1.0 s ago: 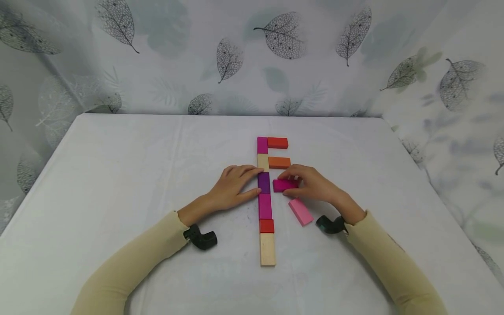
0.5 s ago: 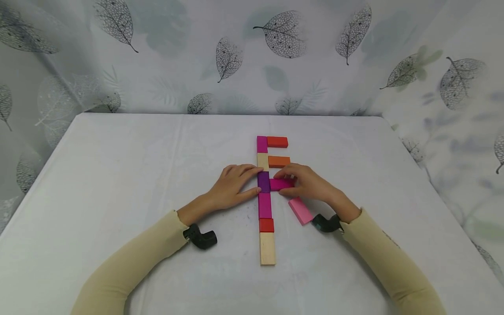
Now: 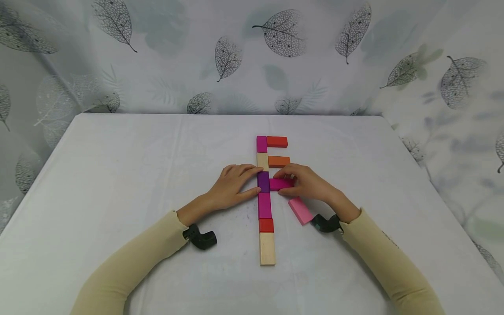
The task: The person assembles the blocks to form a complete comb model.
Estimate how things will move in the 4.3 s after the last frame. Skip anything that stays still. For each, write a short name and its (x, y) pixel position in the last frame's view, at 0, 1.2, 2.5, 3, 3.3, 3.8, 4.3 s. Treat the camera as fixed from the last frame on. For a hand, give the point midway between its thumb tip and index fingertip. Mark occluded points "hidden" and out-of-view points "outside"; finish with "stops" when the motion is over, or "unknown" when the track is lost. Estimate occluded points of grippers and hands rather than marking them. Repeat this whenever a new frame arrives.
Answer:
right hand: (280, 186) (291, 186) (304, 203) (302, 210) (302, 211) (301, 210) (294, 210)

